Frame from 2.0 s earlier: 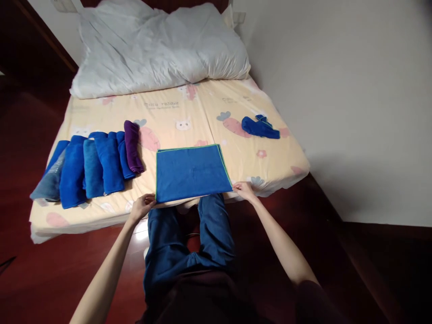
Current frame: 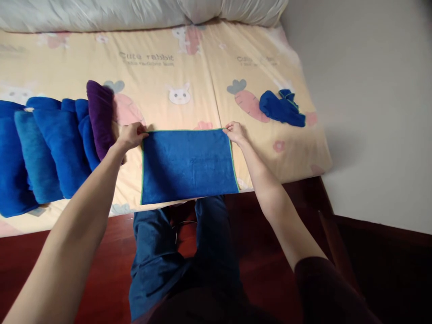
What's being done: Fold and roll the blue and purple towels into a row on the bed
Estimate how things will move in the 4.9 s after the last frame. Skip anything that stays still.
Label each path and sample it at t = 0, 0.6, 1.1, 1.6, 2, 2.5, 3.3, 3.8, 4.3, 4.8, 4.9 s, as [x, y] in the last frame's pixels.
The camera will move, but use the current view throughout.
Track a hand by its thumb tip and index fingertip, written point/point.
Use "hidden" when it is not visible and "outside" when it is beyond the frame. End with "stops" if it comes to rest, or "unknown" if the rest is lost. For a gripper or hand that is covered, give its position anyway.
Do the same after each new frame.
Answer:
blue towel with green trim: [188, 166] [188, 156] [188, 156] [188, 156] [188, 156] [188, 156] [188, 156] [186, 156] [185, 157] [185, 163] [186, 162]
left hand: [148, 136]/[146, 134] [171, 140]/[169, 129] [162, 139]/[154, 126] [181, 171]/[182, 158] [158, 184]/[152, 169] [153, 233]/[152, 219] [134, 222]/[137, 213] [139, 196]/[141, 195] [137, 195]/[138, 188] [142, 212]/[144, 196] [141, 212]/[145, 197]
right hand: [222, 129]/[224, 129] [202, 133]/[202, 123] [209, 134]/[214, 123] [187, 176]/[188, 160] [221, 178]/[226, 163] [221, 233]/[217, 217] [244, 201]/[239, 197] [239, 182]/[240, 188] [236, 182]/[236, 182] [236, 196]/[230, 188] [236, 196]/[230, 190]

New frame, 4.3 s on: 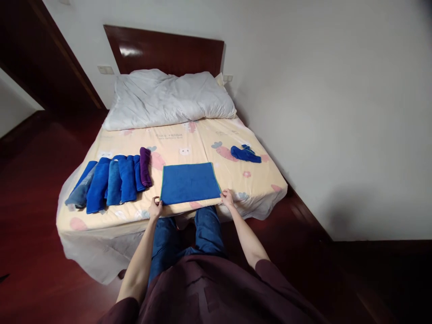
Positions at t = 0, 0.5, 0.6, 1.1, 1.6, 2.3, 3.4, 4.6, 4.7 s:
left hand: [161, 201]/[161, 198] [164, 211]/[165, 203] [163, 211]/[165, 203] [162, 209]/[168, 204] [160, 211]/[165, 207] [162, 206]/[162, 207] [162, 206]/[162, 209] [161, 206]/[158, 205] [160, 207]/[158, 203]
right hand: [219, 192]/[220, 193] [220, 202]/[217, 197] [221, 201]/[217, 199] [220, 199]/[214, 196] [221, 197]/[218, 197] [219, 196]/[219, 196] [216, 191]/[223, 196] stops

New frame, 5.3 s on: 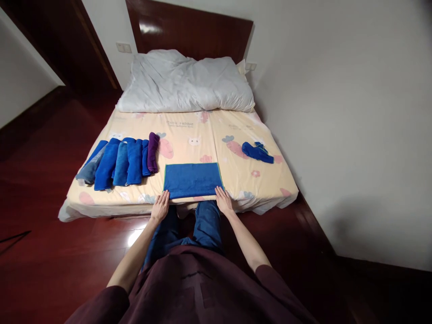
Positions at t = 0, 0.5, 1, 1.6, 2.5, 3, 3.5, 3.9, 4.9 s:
blue towel with green trim: [193, 180] [193, 180] [191, 184] [191, 182] [192, 182] [191, 184] [191, 182] [191, 181] [191, 191]
left hand: [167, 203]/[171, 192] [166, 198]/[170, 191] [160, 205]/[168, 199] [161, 195]/[162, 197] [162, 193]/[162, 197] [165, 195]/[165, 190] [168, 201]/[171, 191] [167, 196]/[172, 189] [160, 206]/[166, 199]
right hand: [217, 196]/[214, 189] [222, 193]/[216, 185] [225, 198]/[218, 194] [222, 188]/[222, 191] [219, 182]/[220, 185] [221, 182]/[220, 179] [219, 193]/[213, 185] [217, 187]/[213, 184] [222, 196]/[218, 192]

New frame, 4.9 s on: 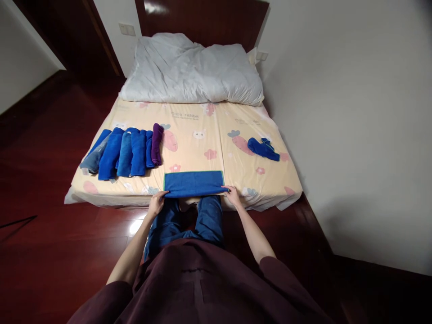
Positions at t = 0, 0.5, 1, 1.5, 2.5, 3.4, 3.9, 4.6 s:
left hand: [163, 198]/[169, 192] [164, 188]/[163, 186] [164, 186]/[162, 185] [165, 186]/[162, 185] [167, 194]/[170, 184] [163, 192]/[170, 186] unknown
right hand: [225, 192]/[221, 187] [224, 184]/[228, 189] [224, 183]/[227, 189] [223, 183]/[224, 187] [223, 192]/[219, 183] [225, 188]/[220, 183] [223, 184]/[224, 187] [224, 181]/[224, 187]

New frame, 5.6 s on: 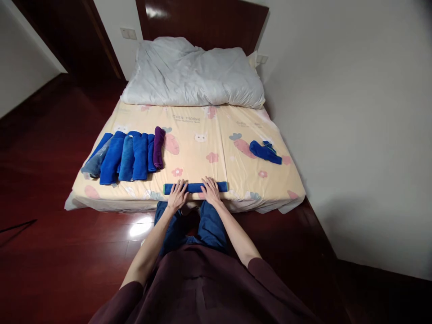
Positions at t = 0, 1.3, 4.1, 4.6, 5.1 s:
blue towel with green trim: [196, 187] [192, 188] [145, 154] stops
right hand: [205, 187]/[204, 179] [217, 193]/[214, 188] unknown

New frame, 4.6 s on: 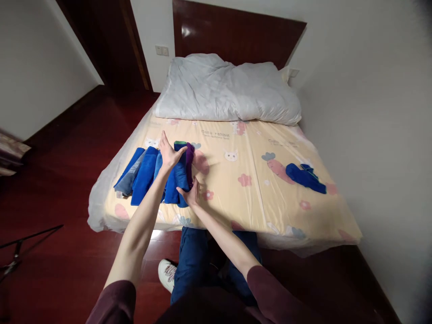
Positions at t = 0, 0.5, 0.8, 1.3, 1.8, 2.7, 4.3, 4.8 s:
blue towel with green trim: [305, 177] [305, 177] [305, 177] [305, 177] [303, 174] [259, 248] [183, 275] [185, 272]
left hand: [186, 148]/[173, 134] [194, 182]/[198, 175] [235, 206]/[241, 198] [242, 206]/[246, 196] [241, 206]/[246, 196] [254, 283]/[246, 266] unknown
right hand: [179, 188]/[194, 176] [186, 219]/[185, 207] [242, 210]/[239, 209] unknown

